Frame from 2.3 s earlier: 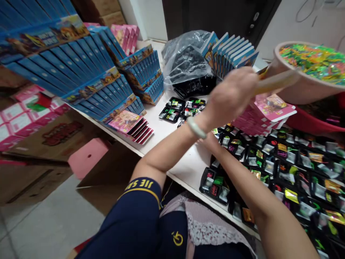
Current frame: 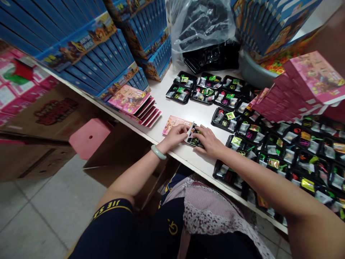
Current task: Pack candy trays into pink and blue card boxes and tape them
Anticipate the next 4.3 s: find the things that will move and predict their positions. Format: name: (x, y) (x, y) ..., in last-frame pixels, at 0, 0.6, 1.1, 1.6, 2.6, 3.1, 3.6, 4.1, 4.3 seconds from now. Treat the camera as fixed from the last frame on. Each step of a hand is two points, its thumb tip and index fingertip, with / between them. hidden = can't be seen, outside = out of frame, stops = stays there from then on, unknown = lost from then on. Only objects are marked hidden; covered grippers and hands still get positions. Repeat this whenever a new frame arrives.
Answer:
pink card box: (177, 127) (178, 125) (181, 126) (189, 124) (125, 91) stops
pink card box: (318, 76) (318, 76) (318, 76) (318, 76) (315, 69) (300, 44) (180, 123) (176, 120) (177, 120)
black candy tray: (225, 119) (225, 119) (225, 119) (225, 119) (224, 118) (224, 117) (215, 120) (207, 123) (205, 129)
left hand: (188, 136)/(185, 135) (188, 135)/(185, 134) (192, 136)/(192, 137) (203, 139)/(201, 142) (337, 105)/outside (303, 36)/(300, 39) (187, 138)/(189, 138) (188, 129)/(187, 133) (187, 126)/(185, 129)
right hand: (194, 148)/(191, 136) (195, 145)/(190, 138) (205, 146)/(201, 143) (203, 137)/(205, 136) (206, 114)/(206, 107) (218, 122)/(218, 109) (214, 130)/(215, 112) (208, 134)/(203, 124) (206, 140)/(200, 130)

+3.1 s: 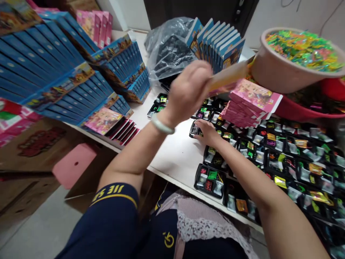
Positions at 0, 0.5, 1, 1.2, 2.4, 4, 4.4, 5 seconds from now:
pink card box: (226, 78) (160, 141) (156, 138) (157, 138) (171, 145) (104, 119) stops
pink card box: (256, 95) (256, 95) (256, 95) (256, 95) (256, 95) (256, 94) (199, 101) (141, 154)
black candy tray: (199, 131) (192, 134) (184, 137) (181, 143) (183, 152) hidden hidden hidden
black candy tray: (156, 111) (156, 111) (156, 111) (156, 111) (156, 111) (156, 111) (156, 111) (153, 123)
left hand: (210, 81)/(214, 80) (166, 154)/(169, 154) (166, 146)/(166, 150) (165, 143)/(163, 146) (180, 151)/(178, 154) (276, 109)/(274, 109) (181, 110)/(187, 106) (140, 171)/(142, 170)
right hand: (195, 136)/(193, 124) (193, 143)/(192, 127) (188, 148)/(183, 139) (185, 154)/(179, 145) (186, 155)/(184, 156) (185, 123)/(180, 120) (165, 116)/(165, 117) (153, 129)/(153, 129)

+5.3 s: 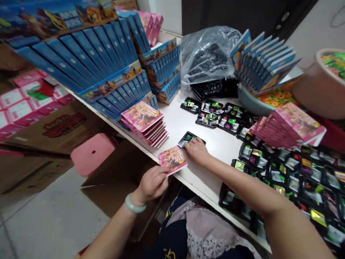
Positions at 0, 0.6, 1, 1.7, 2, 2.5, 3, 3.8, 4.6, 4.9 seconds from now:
pink card box: (172, 160) (179, 146) (180, 145) (187, 146) (187, 145) (189, 145) (195, 148) (160, 105) (139, 108) (139, 108)
pink card box: (300, 122) (300, 122) (300, 122) (300, 122) (300, 122) (300, 122) (300, 122) (300, 122) (315, 114) (299, 114)
black candy tray: (191, 142) (203, 145) (206, 148) (203, 154) (203, 155) (205, 155) (210, 156) hidden hidden hidden
left hand: (167, 176)/(171, 176) (188, 162)/(189, 161) (191, 152)/(189, 155) (201, 154)/(196, 155) (201, 154)/(195, 155) (203, 153)/(199, 155) (208, 157)/(205, 158) (176, 136)/(180, 139) (324, 143)/(344, 134) (315, 135)/(326, 127)
right hand: (187, 148)/(187, 149) (202, 157)/(197, 147) (207, 159)/(201, 149) (202, 165)/(197, 155) (202, 166)/(198, 157) (202, 164)/(199, 158) (210, 161)/(208, 163) (174, 135)/(175, 127) (207, 121)/(205, 120) (210, 122)/(205, 122)

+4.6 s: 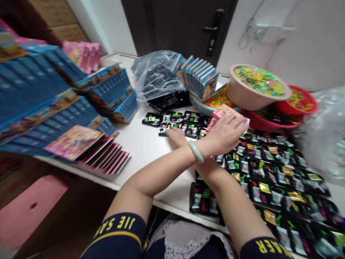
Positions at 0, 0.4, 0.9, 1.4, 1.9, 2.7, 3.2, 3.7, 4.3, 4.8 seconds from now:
pink card box: (230, 116) (232, 115) (220, 108) (138, 175) (140, 173) (138, 173) (142, 171) (148, 167) (150, 166) (154, 163)
black candy tray: (168, 129) (170, 129) (168, 140) (166, 151) (164, 152) (160, 152) (171, 172) (169, 170) (171, 169) (173, 173)
left hand: (237, 137)/(245, 128) (241, 130)/(245, 122) (207, 109)/(210, 109) (146, 192)/(150, 192) (157, 187)/(155, 181) (153, 184)/(155, 183) (154, 171)/(150, 176) (163, 168)/(159, 172) (164, 169)/(160, 173) (169, 169)/(169, 171)

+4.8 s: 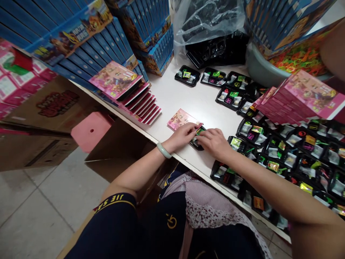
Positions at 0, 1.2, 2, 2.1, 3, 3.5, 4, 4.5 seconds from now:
pink card box: (183, 122) (121, 65) (109, 68) stops
pink card box: (314, 94) (314, 94) (320, 88) (295, 90) (208, 81) (170, 125) (175, 134) (173, 132)
black candy tray: (188, 76) (188, 76) (188, 76) (188, 76) (183, 81) (181, 83) (192, 116) (191, 116)
left hand: (197, 132)/(197, 134) (145, 95)/(140, 106) (310, 116)/(327, 102) (327, 119)/outside (200, 83)/(206, 76) (170, 138)/(176, 137) (176, 151)/(182, 149) (181, 149)/(183, 150)
right hand: (199, 142)/(195, 139) (138, 98)/(150, 101) unknown

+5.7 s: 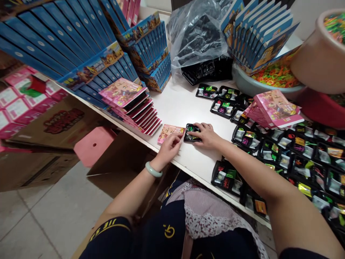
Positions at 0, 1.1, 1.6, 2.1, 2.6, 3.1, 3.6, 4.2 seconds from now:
pink card box: (171, 135) (185, 131) (188, 132) (199, 130) (162, 108) (160, 103) stops
pink card box: (279, 108) (279, 108) (279, 108) (279, 108) (279, 108) (279, 101) (254, 90) (182, 125)
black candy tray: (194, 134) (202, 139) (207, 142) hidden hidden hidden hidden hidden
black candy tray: (223, 108) (223, 108) (223, 108) (223, 108) (223, 108) (223, 108) (216, 112) (207, 116)
left hand: (181, 142)/(180, 145) (195, 139)/(191, 140) (197, 142)/(197, 142) (209, 140)/(206, 142) (174, 119)/(180, 113) (279, 124)/(292, 112) (251, 90)/(255, 89) (191, 137)/(194, 137)
right hand: (194, 143)/(188, 133) (197, 152)/(192, 142) (206, 149)/(205, 146) (206, 139)/(209, 138) (167, 110)/(166, 111) (191, 111)/(188, 110) (219, 110)/(216, 111) (205, 127)/(201, 118)

